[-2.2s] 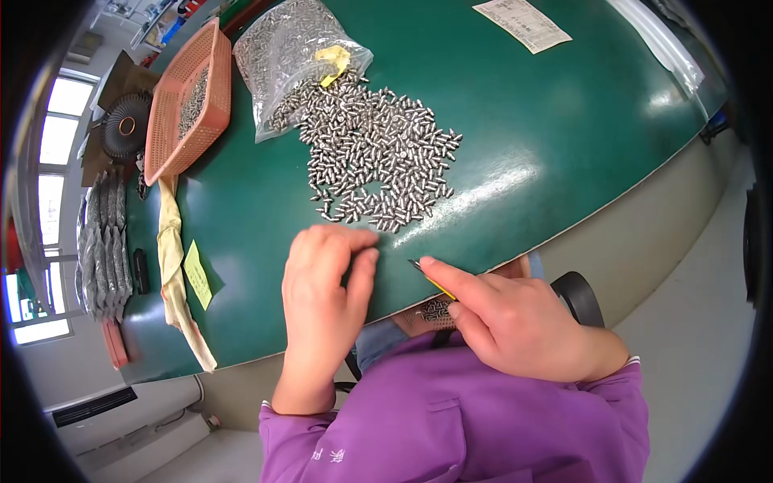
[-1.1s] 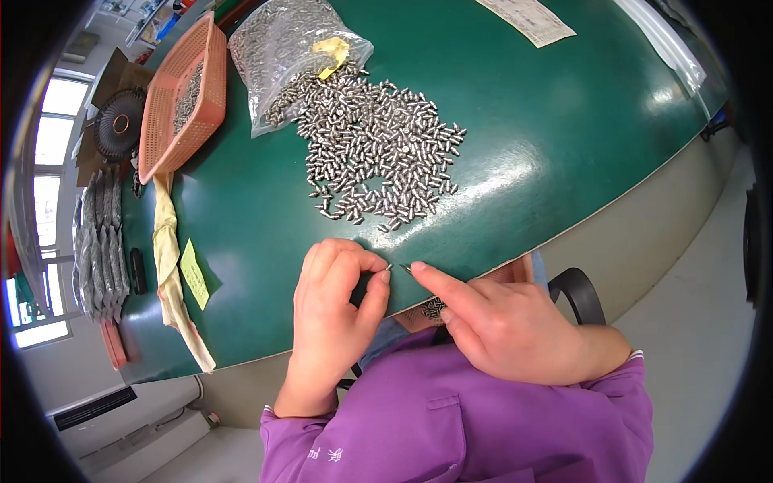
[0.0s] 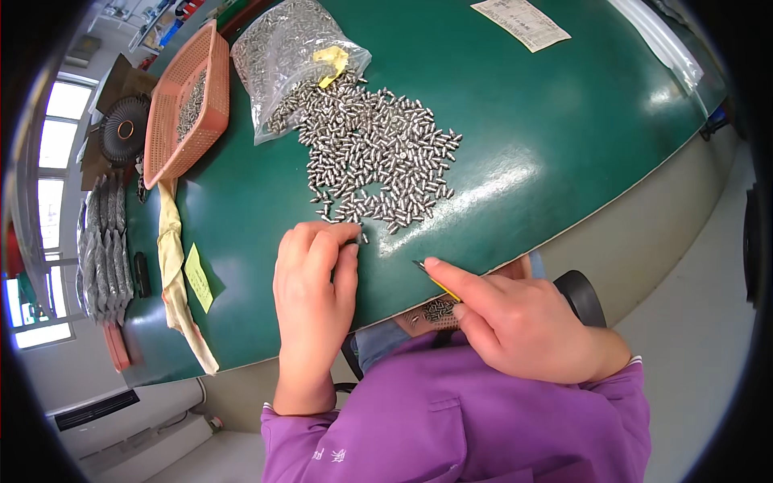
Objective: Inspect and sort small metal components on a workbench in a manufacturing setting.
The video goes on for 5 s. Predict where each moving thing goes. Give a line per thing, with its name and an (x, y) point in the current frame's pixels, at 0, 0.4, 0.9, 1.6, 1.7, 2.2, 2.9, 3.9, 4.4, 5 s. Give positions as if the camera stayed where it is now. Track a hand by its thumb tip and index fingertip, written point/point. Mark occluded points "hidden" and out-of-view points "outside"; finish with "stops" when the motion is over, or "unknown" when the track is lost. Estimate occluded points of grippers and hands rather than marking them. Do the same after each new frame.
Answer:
yellow utility knife: (443, 287) (414, 273) (405, 276) (403, 274) (403, 274) (447, 283) (413, 275) (452, 280) (418, 266) (417, 267)
small metal pin: (364, 238) (392, 271) (396, 275) (396, 274) (396, 273) hidden hidden hidden hidden hidden
left hand: (350, 255)/(353, 244) (383, 277)/(375, 274) (390, 283)/(382, 281) unknown
right hand: (460, 311)/(436, 262) (455, 315)/(425, 268) (448, 319)/(419, 271) (448, 318)/(419, 267) (449, 320)/(418, 270) (474, 306)/(436, 263) (462, 314)/(427, 274) (477, 302)/(446, 260) (448, 315)/(436, 269) (471, 313)/(433, 271)

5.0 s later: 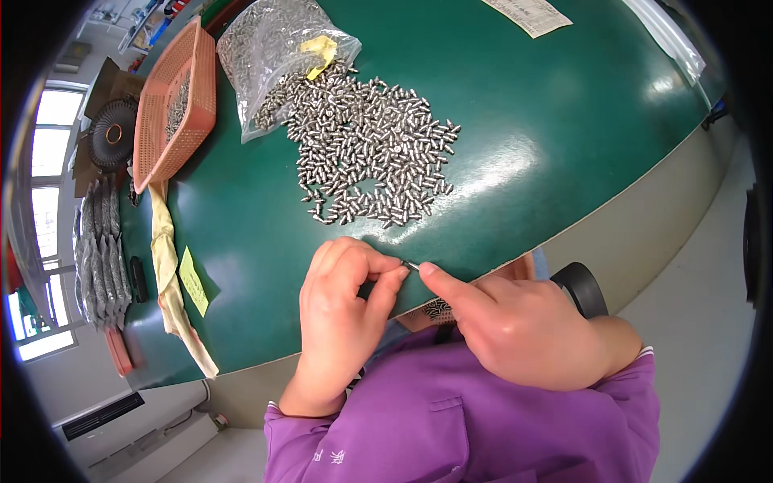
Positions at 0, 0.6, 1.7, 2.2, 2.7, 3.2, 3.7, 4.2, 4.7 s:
yellow utility knife: (414, 267) (452, 281) (405, 264) (458, 273) (418, 261) (410, 261) (448, 284) (416, 262) (414, 260)
left hand: (395, 271)/(386, 271) (386, 235)/(375, 227) (385, 268)/(371, 236) (392, 242)/(386, 230) (388, 266)/(382, 244) (389, 266)/(375, 235) (367, 240)/(367, 232) (390, 266)/(383, 266) (392, 264)/(384, 269)
right hand: (471, 312)/(431, 271) (480, 299)/(445, 259) (449, 318)/(424, 265) (479, 297)/(455, 250) (453, 311)/(436, 264) (457, 317)/(430, 261) (477, 308)/(443, 267) (447, 314)/(434, 261) (447, 312)/(433, 263)

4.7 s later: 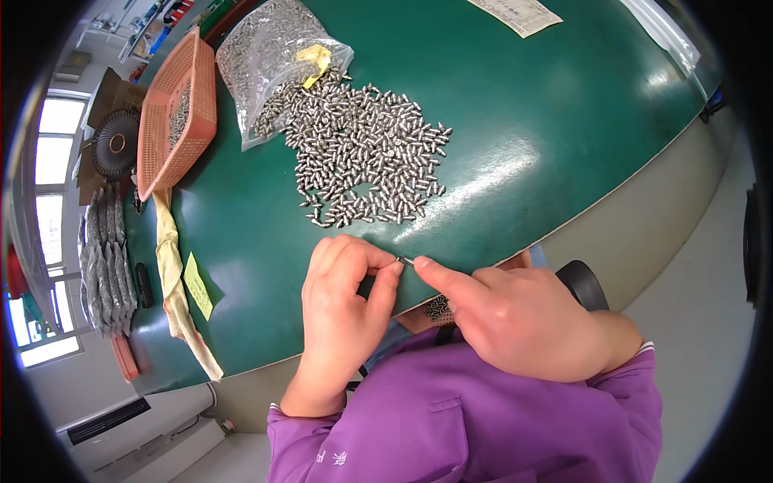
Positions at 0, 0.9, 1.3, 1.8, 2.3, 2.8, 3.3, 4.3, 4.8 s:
yellow utility knife: (409, 261) (426, 270) (411, 263) (410, 262) (450, 279) (415, 260) (413, 258) (417, 266) (409, 265)
left hand: (390, 266)/(381, 270) (380, 258)/(376, 248) (385, 266)/(363, 236) (387, 266)/(371, 243) (376, 257)/(372, 237) (391, 263)/(380, 263) (392, 263)/(384, 264) (376, 265)/(371, 261) (385, 269)/(380, 268)
right hand: (444, 311)/(428, 263) (469, 302)/(434, 264) (446, 313)/(428, 264) (461, 308)/(425, 264) (478, 303)/(443, 261) (449, 309)/(432, 260) (448, 309)/(429, 258) (459, 304)/(428, 260) (443, 313)/(425, 262)

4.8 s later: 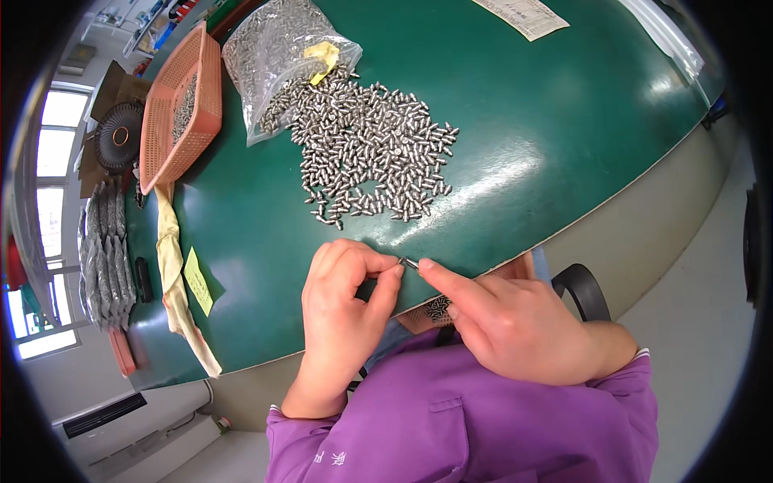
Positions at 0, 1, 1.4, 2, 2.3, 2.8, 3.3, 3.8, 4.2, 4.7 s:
yellow utility knife: (413, 264) (441, 278) (438, 276) (408, 267) (406, 266) (445, 280) (419, 266) (409, 266) (407, 266) (402, 261)
small metal pin: hidden (379, 254) (383, 259) (392, 262) (394, 262) hidden hidden hidden hidden hidden
left hand: (388, 268)/(383, 266) (365, 258)/(365, 251) (373, 266)/(369, 258) (384, 272)/(376, 269) (385, 272)/(377, 271) (363, 244)/(353, 232) (380, 269)/(375, 261) (381, 269)/(373, 243) stops
right hand: (445, 313)/(429, 261) (464, 303)/(437, 256) (462, 305)/(436, 258) (456, 312)/(423, 267) (449, 317)/(419, 266) (469, 303)/(438, 260) (461, 308)/(433, 259) (442, 315)/(423, 266) (457, 312)/(422, 266) (454, 312)/(420, 258)

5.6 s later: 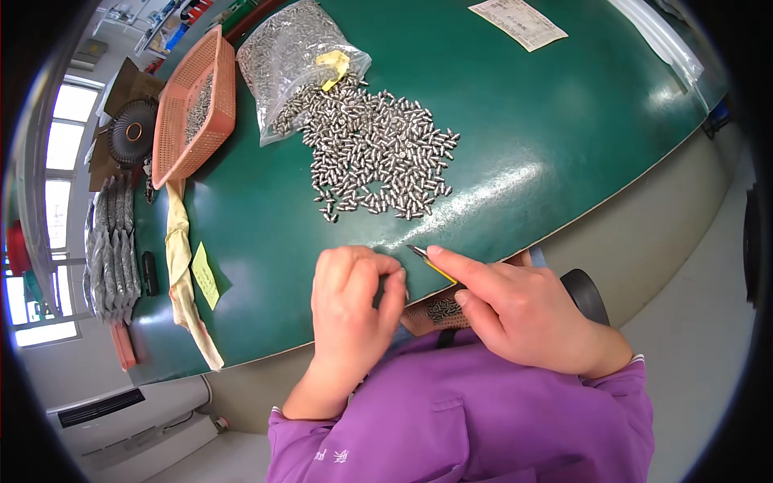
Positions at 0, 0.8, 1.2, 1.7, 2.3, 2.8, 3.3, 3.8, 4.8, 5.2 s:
yellow utility knife: (442, 272) (436, 278) (419, 265) (416, 264) (491, 199) (491, 172) (489, 177) (490, 186) (487, 177) (492, 180)
handful of metal pins: hidden hidden hidden hidden (340, 133) (340, 133) (359, 134) (357, 144) (323, 146) (377, 220)
left hand: (393, 272)/(388, 270) (382, 270)/(380, 260) (390, 268)/(386, 263) (391, 268)/(386, 268) (330, 229)/(315, 200) (382, 190)/(343, 117) (389, 157)/(372, 113) (381, 154)/(368, 134) (348, 128)/(337, 146) (424, 256)/(396, 238)
right hand: (469, 294)/(435, 249) (463, 309)/(436, 261) (449, 311)/(433, 262) (461, 310)/(429, 266) (489, 216)/(466, 163) (488, 194)/(471, 137) (487, 198)/(470, 145) (483, 206)/(468, 152) (484, 198)/(468, 144) (488, 203)/(473, 146)

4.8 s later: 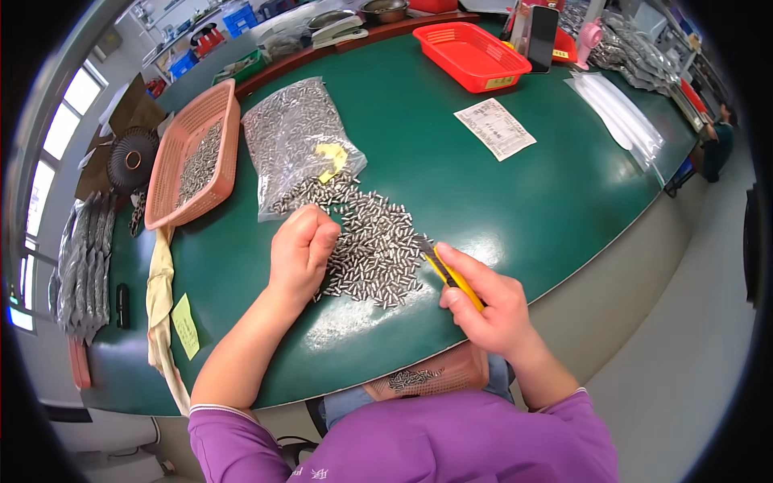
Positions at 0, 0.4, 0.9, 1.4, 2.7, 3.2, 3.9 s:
yellow utility knife: (452, 277) (456, 278) (458, 277) (456, 280) (389, 351) (381, 358) (407, 364)
handful of metal pins: (316, 237) (357, 306) stops
left hand: (339, 224)/(326, 236) (394, 337)/(371, 322) (353, 284)/(353, 243) (288, 300)/(288, 274) (360, 360)/(356, 355) (361, 360)/(357, 360) (325, 332)/(321, 318)
right hand: (448, 293)/(438, 249) (450, 296)/(442, 251) (451, 296)/(442, 250) (451, 299)/(439, 254) (432, 382)/(398, 349) (424, 392)/(389, 360) (432, 380)/(401, 348)

